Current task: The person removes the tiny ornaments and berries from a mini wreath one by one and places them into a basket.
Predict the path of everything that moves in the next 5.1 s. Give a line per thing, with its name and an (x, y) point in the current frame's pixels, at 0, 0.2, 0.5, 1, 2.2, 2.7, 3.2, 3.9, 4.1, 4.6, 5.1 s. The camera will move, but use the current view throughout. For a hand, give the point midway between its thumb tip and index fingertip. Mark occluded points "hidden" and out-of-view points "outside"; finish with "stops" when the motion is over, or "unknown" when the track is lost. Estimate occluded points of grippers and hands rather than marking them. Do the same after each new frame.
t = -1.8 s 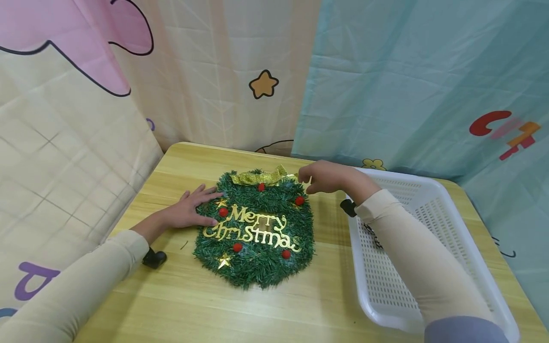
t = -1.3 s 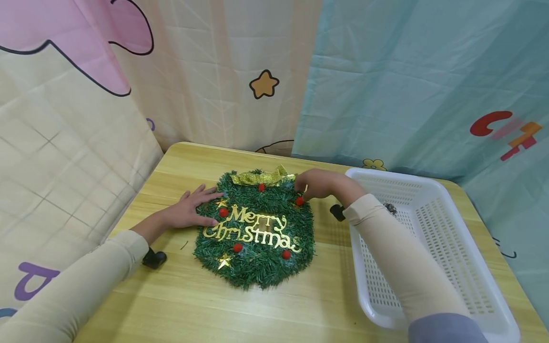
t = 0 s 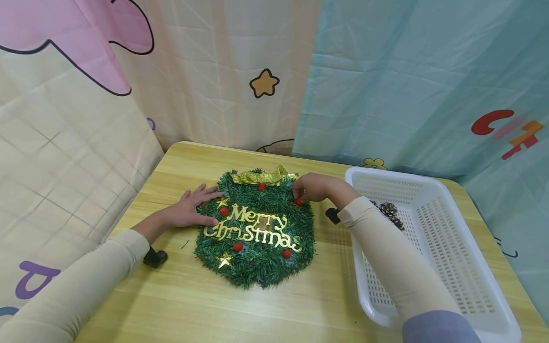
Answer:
small red pom-pom berry: (299, 201) (299, 201) (299, 200) (305, 202) (345, 205) (374, 210) (397, 223) (405, 240) (405, 244) (404, 250) (401, 250)
right hand: (299, 202) (299, 202) (300, 201) (304, 204) (343, 207) (371, 214) (397, 226) (404, 243) (403, 247) (405, 252) (404, 252)

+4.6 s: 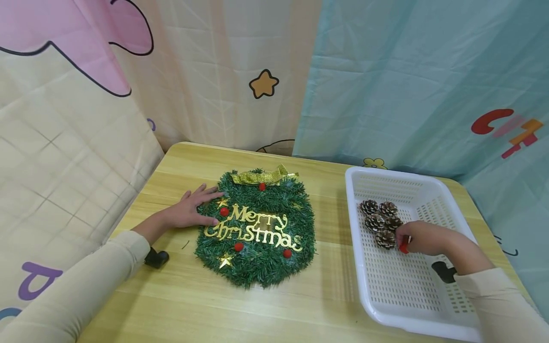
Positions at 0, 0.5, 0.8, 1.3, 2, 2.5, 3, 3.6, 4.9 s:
right hand: (405, 251) (404, 251) (405, 250) (406, 240) (381, 232) (354, 227) (326, 230) (297, 236) (286, 251)

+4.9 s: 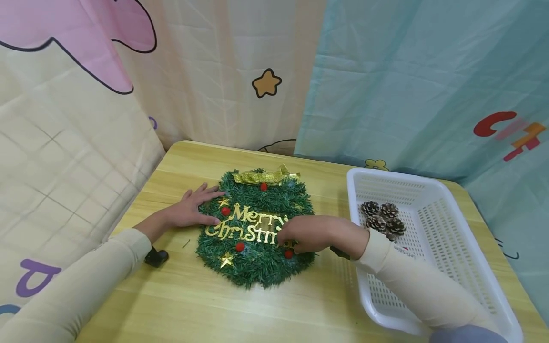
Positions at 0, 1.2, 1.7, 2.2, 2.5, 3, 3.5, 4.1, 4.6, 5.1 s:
small red pom-pom berry: (288, 253) (286, 252) (284, 251) (289, 242) (300, 241) (320, 231) (353, 230) (389, 229) (408, 231) (413, 236)
right hand: (287, 252) (286, 255) (287, 252) (288, 245) (299, 243) (322, 233) (355, 234) (390, 232) (408, 235) (413, 241)

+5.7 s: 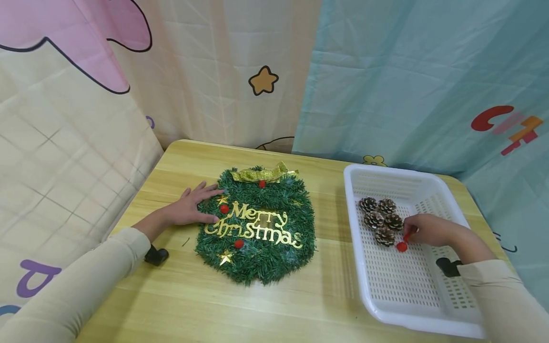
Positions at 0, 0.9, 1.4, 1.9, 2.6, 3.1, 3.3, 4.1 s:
right hand: (407, 240) (408, 240) (402, 227) (370, 199) (308, 197) (285, 189) (277, 185) unknown

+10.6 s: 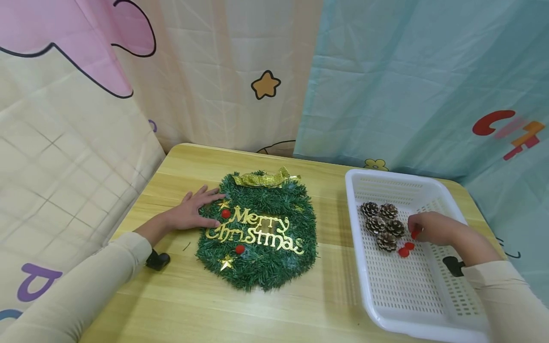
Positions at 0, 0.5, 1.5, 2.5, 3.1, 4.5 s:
right hand: (415, 238) (410, 241) (412, 232) (371, 219) (328, 228) (249, 252)

